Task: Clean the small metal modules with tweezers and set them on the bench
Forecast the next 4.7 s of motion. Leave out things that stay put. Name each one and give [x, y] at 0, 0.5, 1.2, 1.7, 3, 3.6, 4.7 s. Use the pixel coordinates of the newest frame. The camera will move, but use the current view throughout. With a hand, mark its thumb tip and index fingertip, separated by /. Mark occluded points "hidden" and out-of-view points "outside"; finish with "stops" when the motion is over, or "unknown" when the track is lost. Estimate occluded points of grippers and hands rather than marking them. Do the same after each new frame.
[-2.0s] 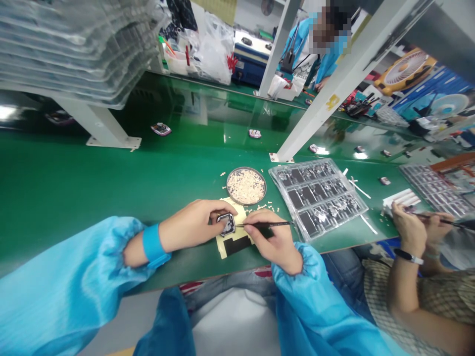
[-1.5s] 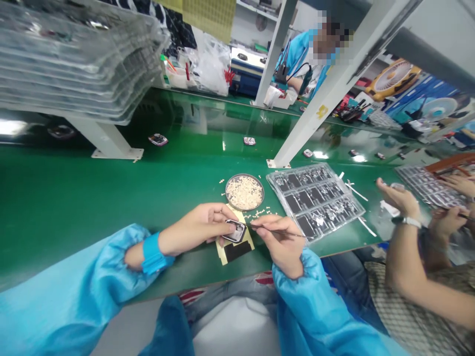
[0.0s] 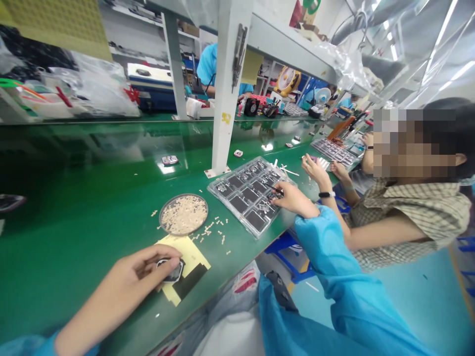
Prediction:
black tweezers: [278, 192] [257, 203] [197, 239] [198, 235] [196, 232] [197, 230] [194, 245]
small black-rimmed module: [170, 269] [160, 270] [129, 261] [139, 256] [136, 263] [125, 269] [123, 273]
small circuit board: hidden [245, 208] [175, 253] [176, 248] [178, 252] [173, 255] [171, 257]
left hand: [182, 258]/[181, 259] [184, 252]/[184, 260] [164, 246]/[177, 234] [176, 255]/[177, 233] [176, 256]/[185, 238] [177, 256]/[185, 240] [173, 259]/[181, 244]
right hand: [273, 201]/[273, 193] [243, 208]/[253, 206] [178, 252]/[187, 257] [181, 246]/[191, 254] [170, 255]/[180, 250] [174, 249]/[177, 237] [177, 255]/[175, 255]

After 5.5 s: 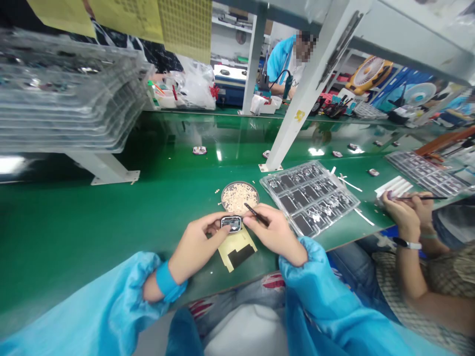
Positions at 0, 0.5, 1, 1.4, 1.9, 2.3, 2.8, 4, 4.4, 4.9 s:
black tweezers: [257, 215] [282, 217] [272, 224] [268, 227] [271, 226] [271, 228] [273, 229] [271, 235] [280, 250] [279, 235]
small black-rimmed module: [231, 223] [194, 187] [164, 158] stops
small pink-rimmed module: [199, 150] [199, 150] [202, 158] [237, 234] [237, 236] [237, 235] [239, 235] [238, 234] [236, 232] [239, 240]
left hand: [230, 225]/[232, 215] [190, 151]/[182, 151] [213, 171]/[205, 158] [245, 233]/[240, 225] [242, 231]/[240, 227] [242, 231]/[239, 227] [241, 235]/[241, 228] [242, 232]/[241, 226] [244, 230]/[241, 223] [246, 241]/[248, 228]
right hand: [248, 216]/[246, 219] [273, 218]/[264, 225] [261, 231]/[261, 228] [256, 236]/[256, 232] [259, 232]/[260, 231] [255, 232]/[254, 229] [255, 236]/[255, 230] [254, 244]/[253, 239] [257, 249]/[260, 247] [258, 241]/[261, 236]

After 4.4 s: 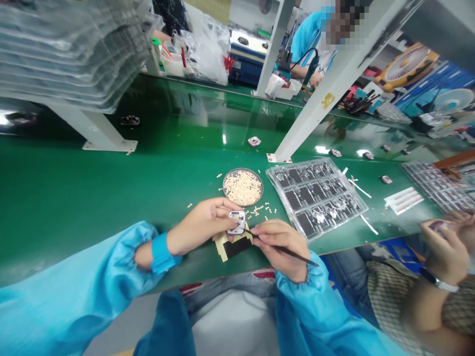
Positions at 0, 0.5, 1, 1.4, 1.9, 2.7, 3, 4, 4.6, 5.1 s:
black tweezers: [282, 249] [283, 234] [271, 224] [324, 230] [338, 217] [265, 219] [265, 219] [264, 216] stops
small pink-rimmed module: [236, 222] [238, 232] [238, 234] [233, 223] [234, 223] [241, 218] stops
small circuit board: hidden hidden hidden hidden [327, 219] [242, 222] stops
left hand: [244, 222]/[241, 213] [245, 233]/[248, 219] [242, 232]/[248, 223] [239, 226]/[241, 207] [242, 210]/[242, 213] [238, 228]/[247, 207] [237, 226]/[246, 206] [241, 227]/[245, 206] stops
right hand: [256, 244]/[261, 243] [258, 236]/[263, 232] [253, 227]/[259, 223] [335, 227]/[315, 229] [322, 217]/[328, 220] [247, 223]/[248, 231] [248, 222]/[251, 233] [248, 220]/[251, 232] stops

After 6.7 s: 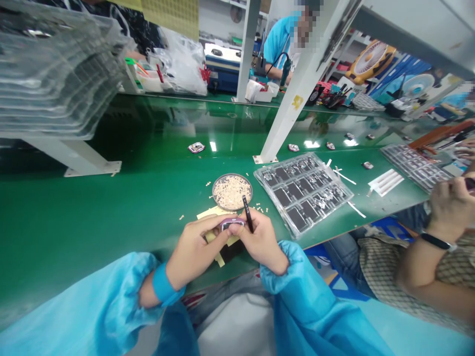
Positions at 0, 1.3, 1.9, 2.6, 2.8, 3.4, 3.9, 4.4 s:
black tweezers: [248, 215] [245, 194] [268, 206] [259, 224] [258, 222] [261, 226] [263, 224] [257, 224]
small pink-rimmed module: [232, 224] [213, 207] [138, 147] [134, 156] stops
small pink-rimmed module: [196, 147] [196, 147] [180, 145] [220, 238] [223, 237] [224, 235] [222, 235] [230, 233]
left hand: [233, 227]/[240, 218] [214, 207]/[216, 196] [192, 151]/[181, 150] [232, 230]/[235, 225] [228, 233]/[233, 227] [228, 233]/[234, 224] [230, 231]/[236, 225] [233, 229]/[238, 225]
right hand: [229, 225]/[234, 227] [234, 202]/[237, 204] [257, 211]/[255, 212] [248, 229]/[247, 227] [249, 228]/[249, 228] [244, 232]/[244, 229] stops

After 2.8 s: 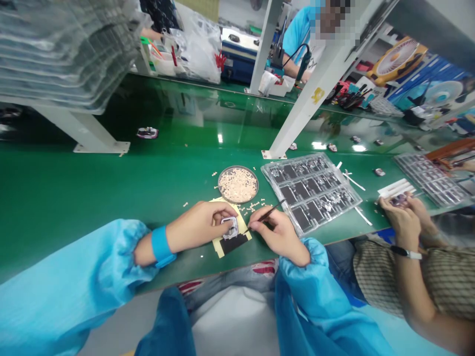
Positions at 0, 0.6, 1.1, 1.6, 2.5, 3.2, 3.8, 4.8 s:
black tweezers: [263, 218] [265, 221] [267, 220] [262, 219] [281, 168] [273, 204] [266, 215] [249, 207]
small pink-rimmed module: [229, 227] [230, 226] [229, 226] [238, 224] [248, 209] [233, 210] [231, 210] [234, 207]
small circuit board: hidden hidden hidden hidden hidden [250, 210] [247, 215] [229, 210]
left hand: [231, 224]/[236, 219] [230, 224]/[237, 217] [233, 223]/[239, 217] [236, 222]/[242, 217] [225, 204]/[234, 195] [235, 211]/[234, 200] [234, 211]/[235, 201] [225, 205]/[234, 193]
right hand: [253, 222]/[253, 222] [247, 226]/[248, 222] [249, 225]/[250, 220] [249, 225]/[250, 224] [273, 174]/[279, 172] [259, 209]/[263, 208] [253, 218]/[250, 217] [235, 211]/[238, 219]

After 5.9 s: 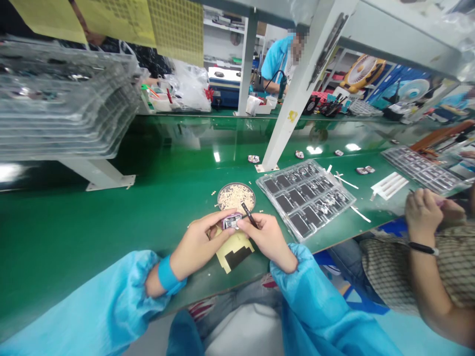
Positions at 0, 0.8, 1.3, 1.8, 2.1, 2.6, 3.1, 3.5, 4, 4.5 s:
black tweezers: [249, 216] [251, 215] [247, 215] [246, 215] [244, 215] [276, 223] [267, 221] stops
small pink-rimmed module: [232, 222] [232, 224] [233, 223] [234, 225] [232, 226] [233, 215] [231, 213] stops
small circuit board: [232, 223] [232, 225] [233, 224] [233, 221] [233, 218] [233, 215] [231, 213] stops
left hand: [235, 229]/[238, 211] [238, 232]/[239, 214] [235, 227]/[232, 227] [234, 230]/[231, 230] [236, 231]/[232, 233] [231, 219]/[237, 225] [231, 221]/[235, 228] [232, 221]/[235, 227] [227, 217]/[233, 224] [230, 219]/[234, 225]
right hand: [238, 223]/[243, 233] [234, 226]/[240, 218] [232, 227]/[235, 220] [231, 226]/[239, 228] [228, 229]/[234, 228] [263, 225]/[260, 222] [251, 224]/[253, 218] [253, 215]/[254, 215] [260, 214]/[260, 220] [253, 218]/[254, 218]

